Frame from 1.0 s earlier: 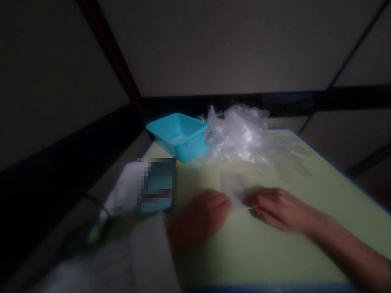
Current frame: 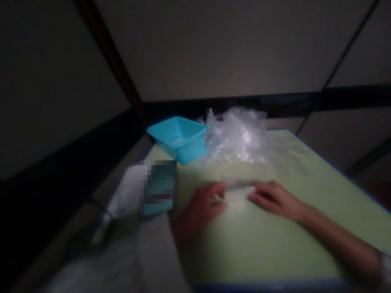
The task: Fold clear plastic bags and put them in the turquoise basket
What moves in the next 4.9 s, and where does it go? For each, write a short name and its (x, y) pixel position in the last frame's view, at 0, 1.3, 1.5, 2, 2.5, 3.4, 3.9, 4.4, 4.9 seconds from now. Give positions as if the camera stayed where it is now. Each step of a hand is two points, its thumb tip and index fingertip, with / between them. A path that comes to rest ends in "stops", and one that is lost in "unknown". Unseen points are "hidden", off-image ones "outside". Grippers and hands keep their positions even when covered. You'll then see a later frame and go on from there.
small folded clear plastic bag: (237, 190) (231, 183) (234, 188) stops
left hand: (222, 205)/(227, 188) (222, 190)/(221, 171) (235, 208)/(237, 181) (236, 212)/(233, 184) (239, 213)/(233, 185) (238, 223)/(239, 190) (230, 221)/(231, 185) (226, 209)/(228, 186) (225, 208)/(228, 186)
right hand: (250, 197)/(255, 204) (237, 207)/(232, 175) (236, 213)/(231, 176) (237, 216)/(232, 180) (238, 217)/(232, 182) (239, 214)/(233, 179) (248, 207)/(238, 186) (248, 197)/(244, 198) (248, 196)/(246, 200)

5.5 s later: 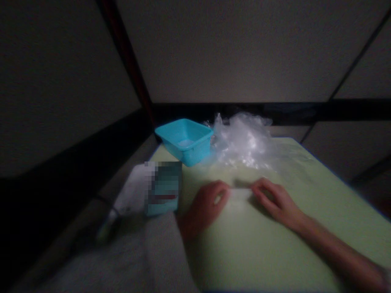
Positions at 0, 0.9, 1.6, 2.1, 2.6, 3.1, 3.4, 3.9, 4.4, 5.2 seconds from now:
left hand: (228, 192)/(230, 196) (222, 187)/(219, 195) (222, 189)/(221, 181) (224, 194)/(227, 187) (225, 195)/(229, 182) (225, 194)/(228, 178) (228, 196)/(228, 174) (232, 198)/(234, 179) (226, 197)/(231, 182) (214, 179)/(217, 171)
right hand: (256, 191)/(253, 196) (239, 189)/(242, 171) (239, 189)/(235, 187) (236, 192)/(232, 188) (237, 192)/(232, 183) (237, 191)/(233, 178) (238, 189)/(234, 175) (243, 189)/(238, 173) (238, 194)/(233, 181) (238, 191)/(234, 179)

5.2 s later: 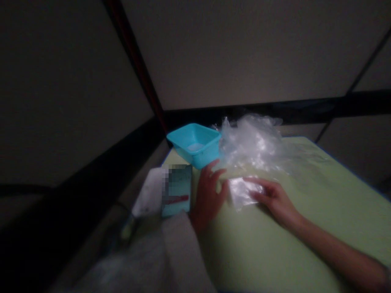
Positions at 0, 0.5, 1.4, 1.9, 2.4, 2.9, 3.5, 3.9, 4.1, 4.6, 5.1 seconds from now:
small folded clear plastic bag: (246, 192) (244, 190) (265, 180) (291, 164) (246, 158) (238, 160) (233, 161) (232, 158) (233, 156) hidden hidden
turquoise plastic basket: (195, 145) (195, 145) (204, 134) (256, 170) (256, 175) (255, 176) (254, 176) (257, 175) (251, 167) (191, 134) (189, 137)
left hand: (224, 181)/(226, 173) (208, 154)/(204, 145) (211, 164)/(210, 166) (241, 212)/(246, 212) (240, 214)/(248, 216) (242, 216)/(246, 217) (244, 214)/(248, 217) (243, 215)/(248, 216) (238, 207)/(244, 210) (201, 150)/(201, 146) (200, 147)/(201, 142)
right hand: (249, 193)/(244, 181) (248, 192)/(242, 181) (273, 177)/(267, 166) (298, 160)/(296, 142) (253, 171)/(238, 151) (242, 181)/(226, 172) (238, 174)/(230, 169) (240, 170)/(234, 158) (252, 147)/(252, 145) (277, 163)/(271, 163) (266, 179)/(260, 181)

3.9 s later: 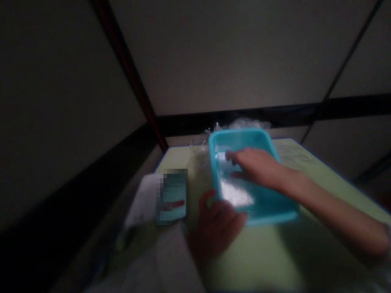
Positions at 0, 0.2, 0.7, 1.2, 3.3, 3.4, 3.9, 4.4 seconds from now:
turquoise plastic basket: (250, 177) (244, 169) (185, 139) (184, 142) (187, 148) stops
left hand: (239, 217)/(243, 218) (234, 209)/(239, 212) (195, 155)/(195, 151) (194, 151)/(195, 147) unknown
right hand: (234, 173)/(227, 161) (244, 150)/(244, 148) (268, 164)/(263, 164) (259, 181)/(254, 183) unknown

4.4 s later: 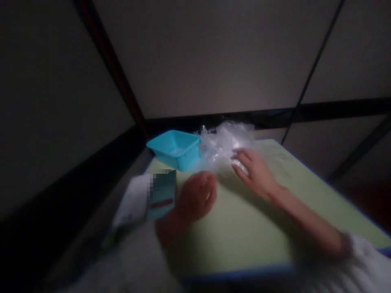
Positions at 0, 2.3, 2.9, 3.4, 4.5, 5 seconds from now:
large clear plastic bag: hidden (231, 213) (231, 223) (228, 210) (232, 220) (233, 222)
left hand: (213, 188)/(216, 184) (215, 187)/(211, 173) (206, 184)/(202, 176) (198, 177)/(190, 168) (220, 205)/(214, 186) (222, 210)/(214, 187)
right hand: (234, 166)/(230, 159) (240, 184)/(234, 172) (242, 185)/(235, 173) (249, 168)/(244, 164) (218, 203)/(216, 180) (228, 192)/(227, 172)

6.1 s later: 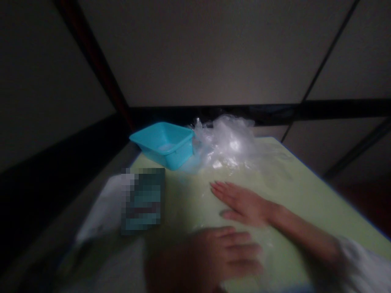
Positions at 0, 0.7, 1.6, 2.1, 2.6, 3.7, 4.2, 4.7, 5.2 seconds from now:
large clear plastic bag: (229, 225) (229, 226) (231, 230) stops
left hand: outside/(265, 272) outside/(275, 281) (224, 227)/(232, 215) (214, 217)/(209, 190) (214, 216)/(209, 190) (229, 255)/(238, 217) (229, 266)/(238, 220) (227, 265)/(239, 223) (210, 210)/(210, 189)
right hand: (223, 219)/(211, 191) (228, 214)/(215, 187) (232, 195)/(223, 172) (217, 211)/(211, 186) (234, 190)/(230, 172) (235, 183)/(229, 171) (241, 189)/(227, 180) (238, 182)/(232, 179) (233, 186)/(225, 175)

